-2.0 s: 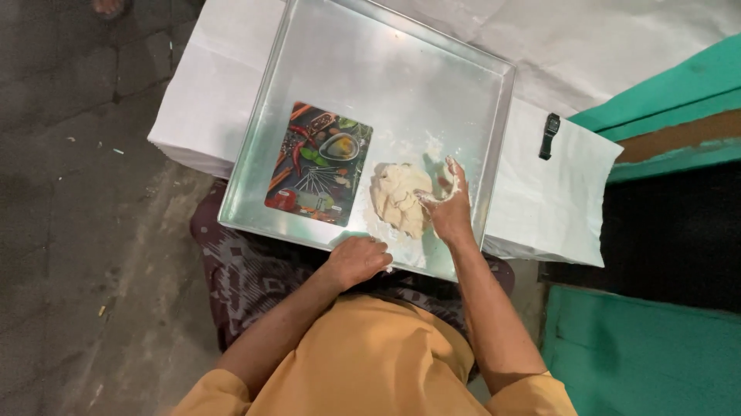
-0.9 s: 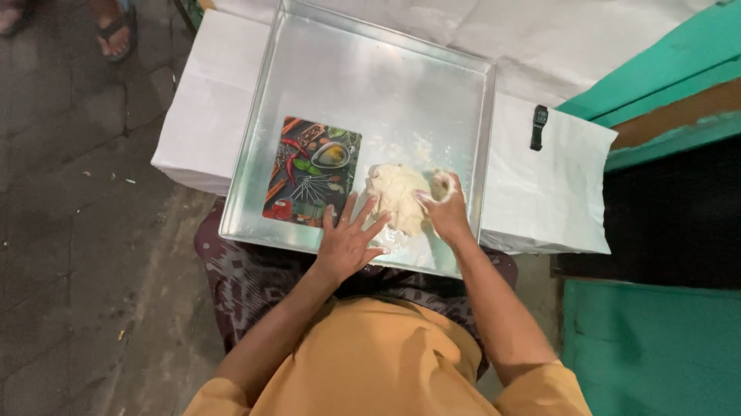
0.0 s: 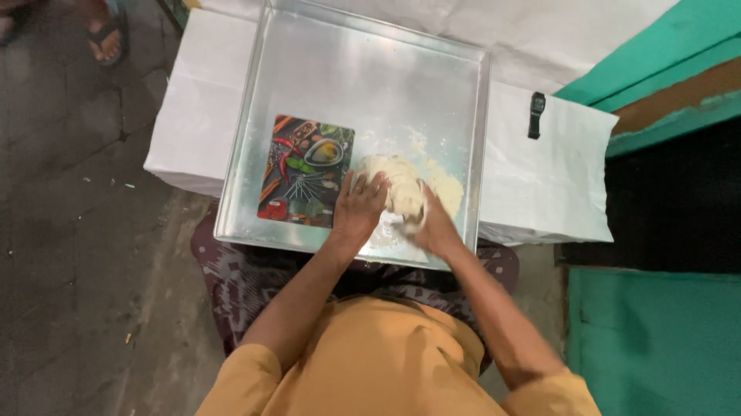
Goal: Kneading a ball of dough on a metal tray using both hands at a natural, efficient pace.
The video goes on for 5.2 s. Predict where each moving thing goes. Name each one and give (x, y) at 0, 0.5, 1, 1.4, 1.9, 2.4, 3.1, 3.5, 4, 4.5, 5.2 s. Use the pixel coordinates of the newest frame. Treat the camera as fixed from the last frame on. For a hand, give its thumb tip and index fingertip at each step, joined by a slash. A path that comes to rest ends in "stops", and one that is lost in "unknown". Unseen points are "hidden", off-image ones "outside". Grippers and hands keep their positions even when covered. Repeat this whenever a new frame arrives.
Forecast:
pale ball of dough: (394, 187) (392, 185) (391, 190) (388, 183) (410, 108) (411, 176) (400, 158) (398, 195) (403, 139) (399, 199) (387, 186)
left hand: (381, 203)/(386, 182) (391, 224)/(402, 193) (389, 239)/(403, 213) (378, 261)/(377, 256) (377, 263)/(377, 258) (378, 254)/(371, 256) (377, 254)/(369, 260) (375, 255)/(372, 255) (372, 257)/(374, 256) (377, 255)/(372, 255) (372, 253)/(358, 255)
right hand: (401, 225)/(415, 181) (416, 203)/(421, 195) (408, 196)/(420, 163) (388, 203)/(382, 156) (398, 106)/(407, 78) (387, 232)/(389, 204) (406, 99)/(413, 82) (383, 227)/(397, 182) (398, 92)/(420, 71) (381, 233)/(396, 192) (367, 190)/(369, 168)

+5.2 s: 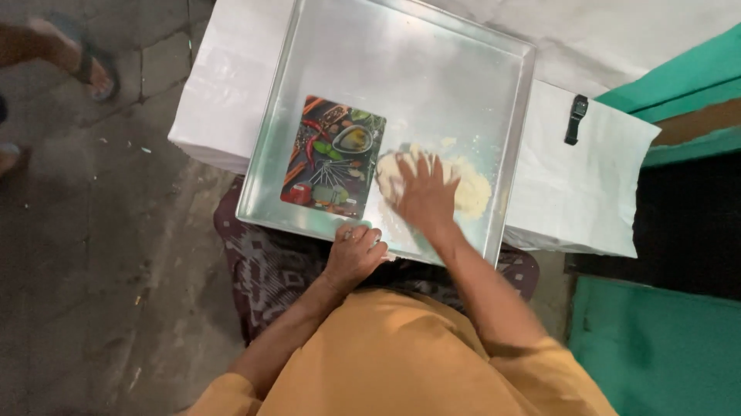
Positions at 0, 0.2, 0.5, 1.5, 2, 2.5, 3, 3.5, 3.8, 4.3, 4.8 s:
pale ball of dough: (413, 180) (415, 207) (423, 175) (431, 182) (427, 171) (432, 183) (415, 187) (419, 184) (406, 185) (452, 164) (417, 196)
left hand: (391, 247)/(377, 248) (391, 249)/(376, 246) (392, 252)/(381, 238) (402, 203)/(430, 157) (421, 220)/(420, 162) (413, 195)/(408, 157) (401, 211)/(408, 172) (394, 205)/(405, 170) (395, 219)/(401, 176) (402, 256)/(404, 252) (404, 259)/(407, 246)
right hand: (393, 183)/(396, 160) (398, 244)/(391, 223) (402, 206)/(422, 156) (430, 211)/(461, 144) (435, 189)/(449, 159) (450, 197)/(462, 185) (486, 142)/(510, 121) (412, 247)/(434, 204) (399, 214)/(414, 156) (444, 164)/(473, 142) (456, 216)/(455, 208)

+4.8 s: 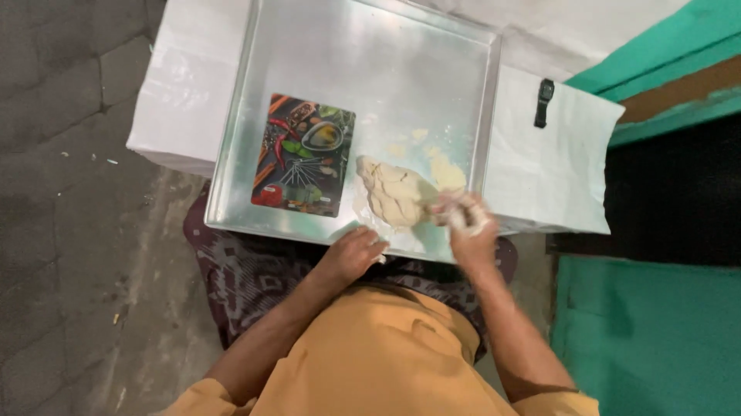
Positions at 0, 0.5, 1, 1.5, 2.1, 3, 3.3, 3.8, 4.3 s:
pale ball of dough: (393, 193) (398, 191) (399, 173) (381, 194) (392, 168) (383, 169) (388, 201) (412, 146) (411, 173)
left hand: (386, 257)/(388, 244) (380, 215)/(399, 164) (390, 255)/(400, 210) (386, 255)/(386, 250) (384, 254)/(385, 252) (381, 254)/(377, 249) (380, 253)/(369, 253) stops
right hand: (433, 211)/(432, 202) (402, 226)/(410, 165) (400, 201)/(423, 151) (382, 214)/(394, 173) (379, 175)/(399, 141) (374, 190)/(366, 152) (378, 238)/(373, 209) (402, 151)/(419, 124) (416, 210)/(446, 179)

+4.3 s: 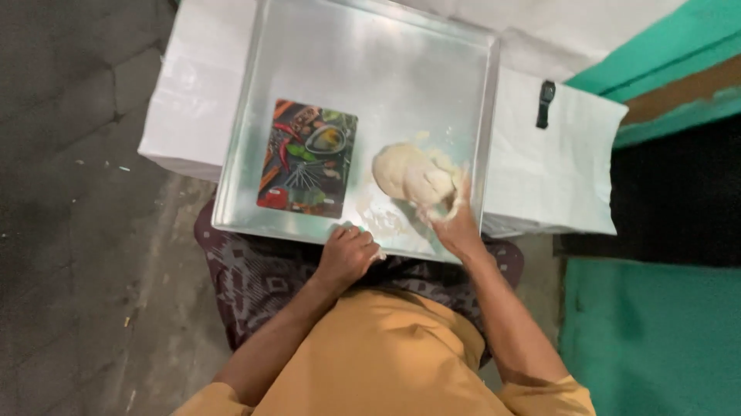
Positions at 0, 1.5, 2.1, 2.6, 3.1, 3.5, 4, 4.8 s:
pale ball of dough: (412, 177) (411, 184) (412, 198) (415, 183) (411, 184) (423, 163) (408, 189) (405, 184)
right hand: (418, 212)/(447, 182) (413, 229)/(429, 189) (397, 182)/(414, 139) (414, 129)/(425, 112) (404, 199)/(415, 147) (417, 168)/(447, 135) (405, 232)/(426, 183) (383, 149)/(412, 116)

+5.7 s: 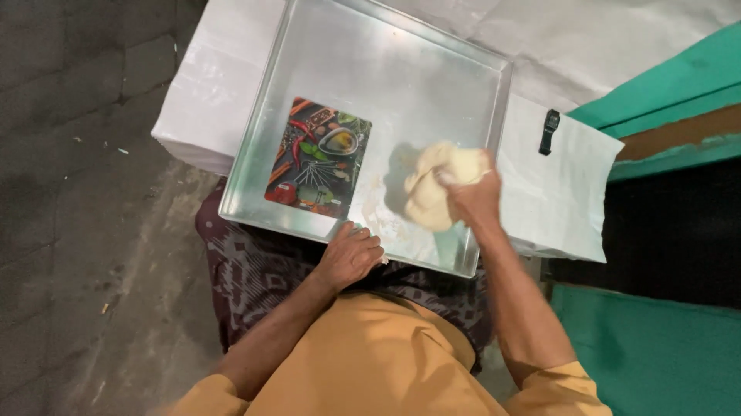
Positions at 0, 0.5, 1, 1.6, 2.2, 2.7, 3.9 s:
pale ball of dough: (440, 184) (411, 176) (406, 180) (397, 174) (407, 173) (414, 186) (430, 164)
left hand: (387, 256)/(371, 258) (387, 259)/(372, 259) (388, 258)/(372, 256) (385, 258)/(371, 256) (378, 254)/(366, 249) (413, 183)/(419, 157) (422, 179)/(421, 136)
right hand: (429, 181)/(462, 156) (400, 190)/(440, 155) (388, 188)/(412, 143) (391, 190)/(401, 154) (397, 201)/(428, 165) (406, 228)/(431, 180) (408, 198)/(445, 161)

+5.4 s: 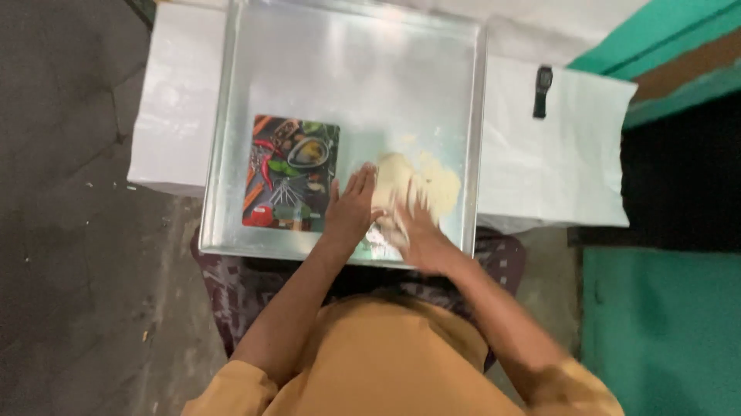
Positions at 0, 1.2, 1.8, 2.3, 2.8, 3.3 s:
pale ball of dough: (394, 188) (402, 164) (398, 181) (404, 177) (408, 178) (399, 171)
left hand: (380, 209)/(371, 166) (371, 260)/(374, 264) (393, 181)/(383, 156) (394, 174)/(382, 153) (393, 163)/(378, 143) (406, 204)/(423, 183)
right hand: (387, 224)/(392, 190) (395, 180)/(432, 155) (413, 180)/(420, 174) (402, 144)/(423, 111) (406, 231)/(410, 212) (415, 206)/(425, 195)

